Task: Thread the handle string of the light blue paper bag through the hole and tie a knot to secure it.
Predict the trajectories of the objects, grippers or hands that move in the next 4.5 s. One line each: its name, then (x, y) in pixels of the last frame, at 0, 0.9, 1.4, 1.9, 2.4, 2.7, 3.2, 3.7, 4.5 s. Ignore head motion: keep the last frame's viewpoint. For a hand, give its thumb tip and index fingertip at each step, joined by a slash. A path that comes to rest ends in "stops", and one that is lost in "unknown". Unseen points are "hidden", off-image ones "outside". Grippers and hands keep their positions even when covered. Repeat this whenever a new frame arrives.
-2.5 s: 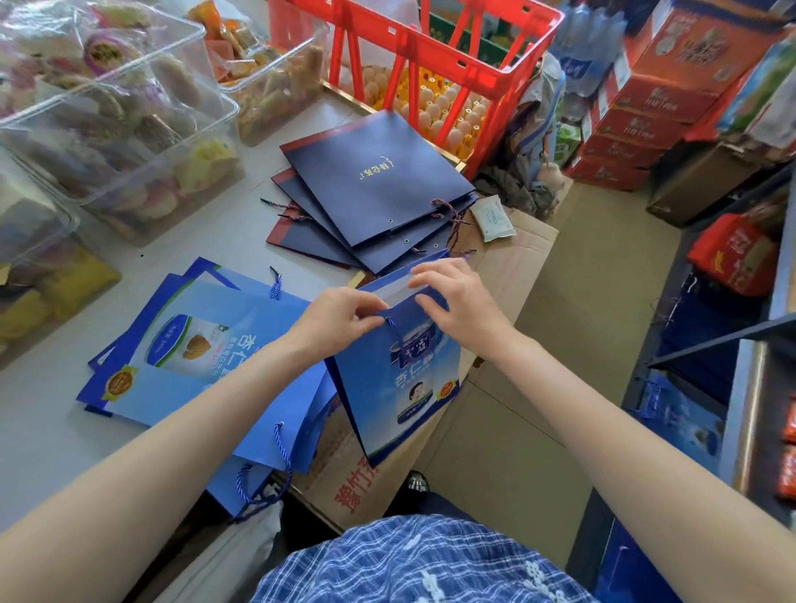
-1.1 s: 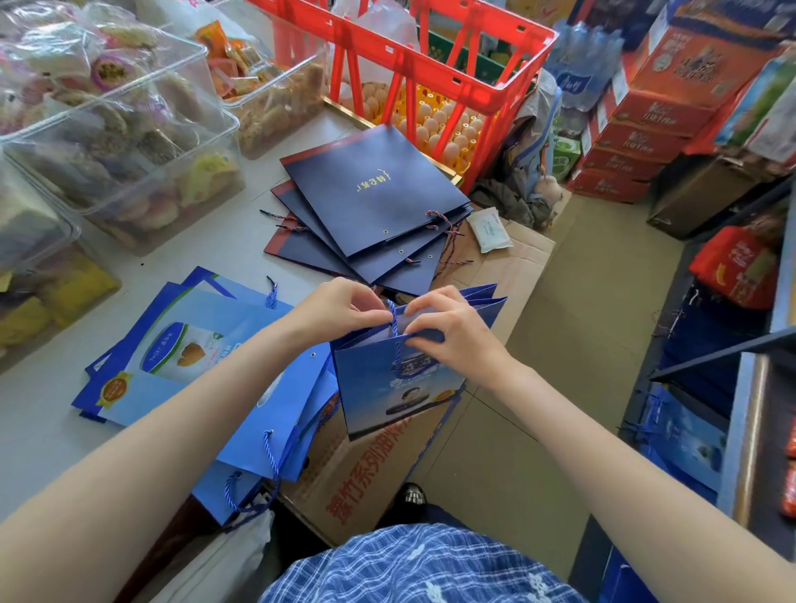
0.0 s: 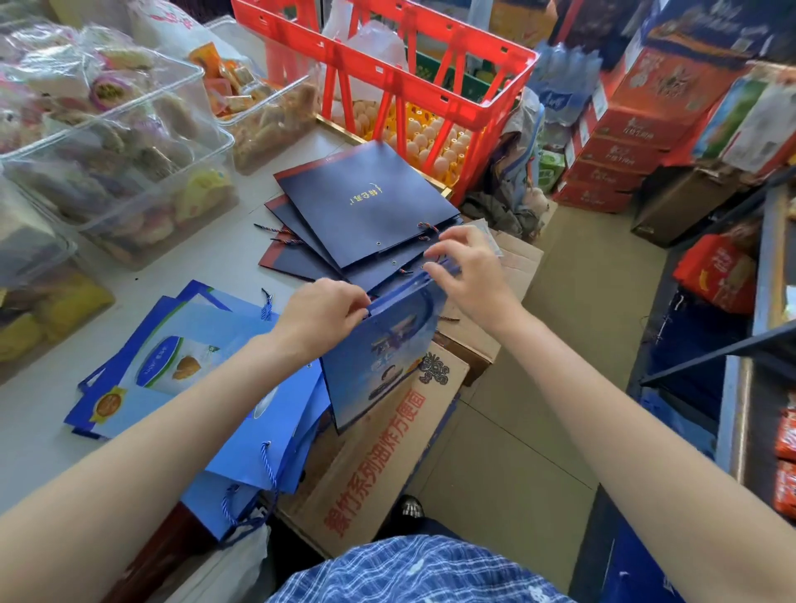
light blue paper bag with rope handles: (383, 348) (434, 346) (423, 342) (404, 356) (397, 354) (383, 348) (388, 366) (381, 366) (382, 358)
left hand: (365, 300)/(370, 298) (407, 293)/(410, 301) (405, 286)/(404, 271) (412, 357)/(397, 344) (377, 355)/(362, 335) (371, 313)/(373, 284) (366, 333)/(363, 321) (364, 329)/(361, 318) (375, 332)/(384, 309)
right hand: (425, 263)/(426, 256) (505, 310)/(492, 313) (440, 333)/(445, 335) (490, 277)/(482, 268) (530, 230)/(516, 219) (438, 303)/(432, 301) (415, 334)/(400, 331) (397, 333)/(390, 325) (392, 335)/(395, 330)

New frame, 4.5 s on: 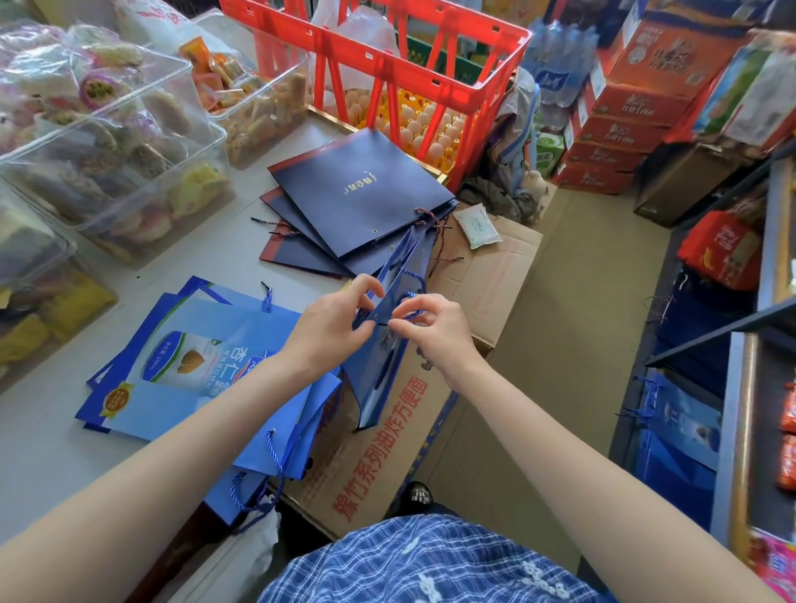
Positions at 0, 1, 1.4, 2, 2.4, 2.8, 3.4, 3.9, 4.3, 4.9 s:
light blue paper bag with rope handles: (379, 342) (397, 362) (393, 374) (397, 378) (405, 375) (419, 390) (409, 393) (398, 367) (390, 365) (372, 367)
left hand: (372, 317)/(380, 294) (388, 307)/(388, 290) (386, 324)/(397, 303) (407, 328)/(402, 313) (409, 325)/(406, 315) (410, 332)/(395, 323) (397, 305)/(402, 303) (391, 319)/(375, 325) (395, 314)/(373, 323) (361, 323)/(363, 320)
right hand: (388, 320)/(391, 314) (399, 302)/(400, 296) (397, 321)/(392, 297) (392, 331)/(397, 319) (402, 329)/(416, 331) (402, 335)/(426, 346) (410, 348)/(409, 345) (426, 354)/(416, 358) (411, 281)/(414, 277) (398, 309)/(398, 310)

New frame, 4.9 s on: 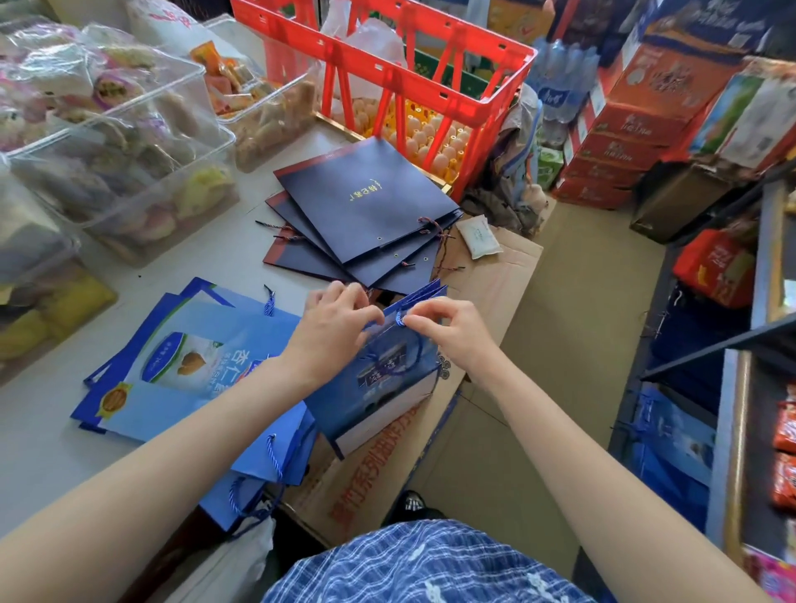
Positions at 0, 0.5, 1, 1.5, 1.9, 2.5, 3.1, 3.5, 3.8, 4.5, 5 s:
left hand: (367, 331)/(368, 328) (398, 324)/(403, 343) (405, 327)/(408, 329) (404, 326)/(400, 327) (405, 322)/(402, 320) (397, 318)/(398, 317) (399, 322)/(402, 320) (401, 320)/(398, 319) (402, 309)/(405, 304) (395, 317)/(403, 313) (403, 324)/(406, 319)
right hand: (405, 318)/(405, 319) (417, 318)/(416, 318) (408, 333)/(411, 330) (409, 318)/(412, 312) (411, 314)/(405, 309) (410, 315)/(403, 311) (410, 314)/(402, 311) (409, 310)/(408, 296) (402, 320)/(404, 290) (411, 308)/(400, 301) (412, 310)/(399, 315)

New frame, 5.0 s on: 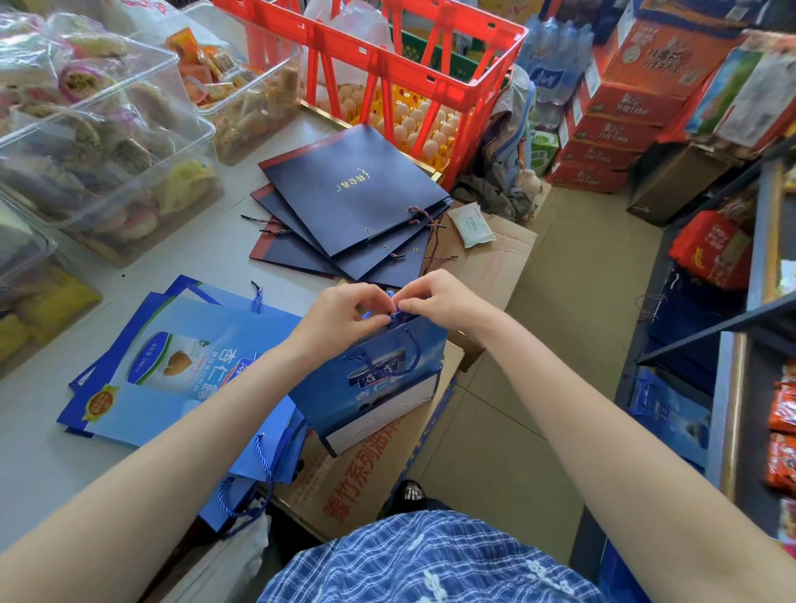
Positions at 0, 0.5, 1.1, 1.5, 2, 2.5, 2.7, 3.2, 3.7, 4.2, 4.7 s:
light blue paper bag with rope handles: (371, 375) (375, 373) (371, 373) (365, 381) (364, 395) (367, 387) stops
left hand: (389, 318)/(392, 313) (389, 329)/(392, 313) (374, 318)/(383, 310) (346, 311)/(354, 303) (389, 342)/(394, 336) (404, 328)/(408, 326) (402, 321)/(405, 320) (395, 300)/(407, 328) (399, 326)/(398, 324) (396, 330)/(394, 322) (398, 321)/(393, 321)
right hand: (398, 304)/(385, 309) (409, 293)/(389, 273) (413, 327)/(406, 332) (395, 347)/(383, 353) (402, 338)/(393, 334) (403, 325)/(400, 310) (401, 323)/(398, 315) (411, 298)/(409, 298) (410, 316)/(404, 314) (394, 318)/(392, 313) (402, 311)/(401, 308)

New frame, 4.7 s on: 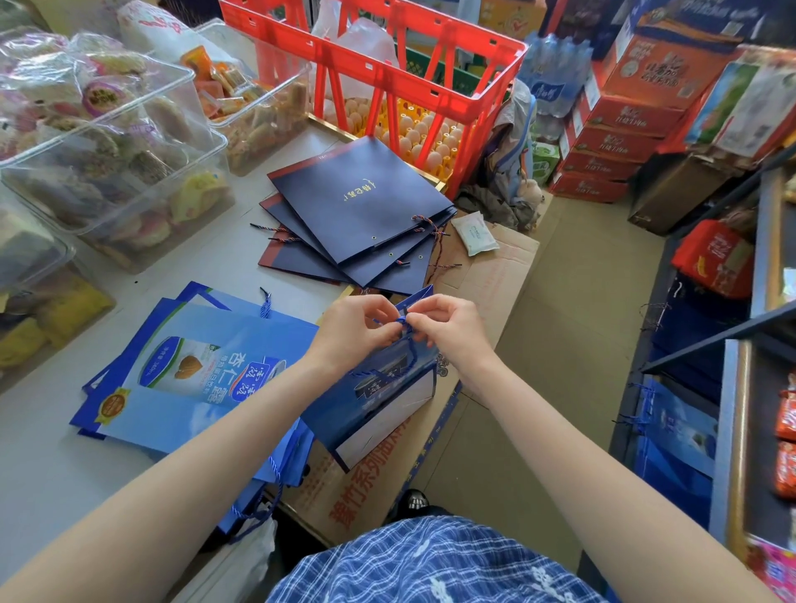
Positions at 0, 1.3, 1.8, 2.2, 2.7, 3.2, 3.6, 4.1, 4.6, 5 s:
light blue paper bag with rope handles: (376, 388) (370, 389) (368, 389) (370, 390) (369, 386) (368, 389) (368, 389) (363, 393) (366, 372) (367, 365)
left hand: (405, 324)/(400, 323) (391, 321)/(395, 324) (395, 328)/(399, 326) (394, 322)/(399, 319) (392, 320)/(394, 317) (393, 331)/(388, 332) (399, 332)/(398, 334) (365, 341)/(377, 330) (331, 328)/(344, 318) (350, 322)/(350, 312)
right hand: (409, 314)/(408, 312) (408, 318)/(399, 315) (405, 314)/(395, 313) (400, 315)/(402, 306) (406, 335)/(411, 331) (402, 334)/(412, 339) (410, 342)/(426, 342) (406, 340)/(407, 328) (413, 332)/(416, 321) (358, 321)/(359, 321)

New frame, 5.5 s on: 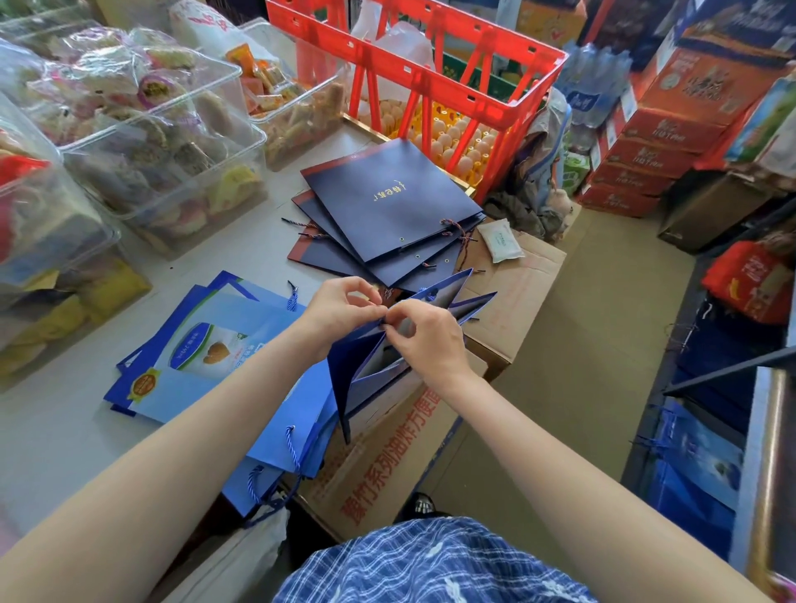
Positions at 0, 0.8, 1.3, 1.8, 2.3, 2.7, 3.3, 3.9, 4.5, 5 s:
left hand: (388, 311)/(381, 307) (385, 312)/(376, 321) (365, 304)/(360, 305) (367, 298)/(366, 296) (372, 294)/(374, 294) (376, 301)/(373, 299) (375, 301)/(373, 300) (378, 303)/(379, 301) (379, 319)/(392, 317) (377, 309)/(385, 324)
right hand: (383, 323)/(382, 316) (379, 319)/(383, 317) (368, 314)/(371, 315) (385, 291)/(384, 287) (374, 302)/(377, 292) (378, 295)/(384, 282) (385, 299)/(376, 298) (379, 307)/(377, 289) (383, 300)/(381, 288) (406, 306)/(404, 297)

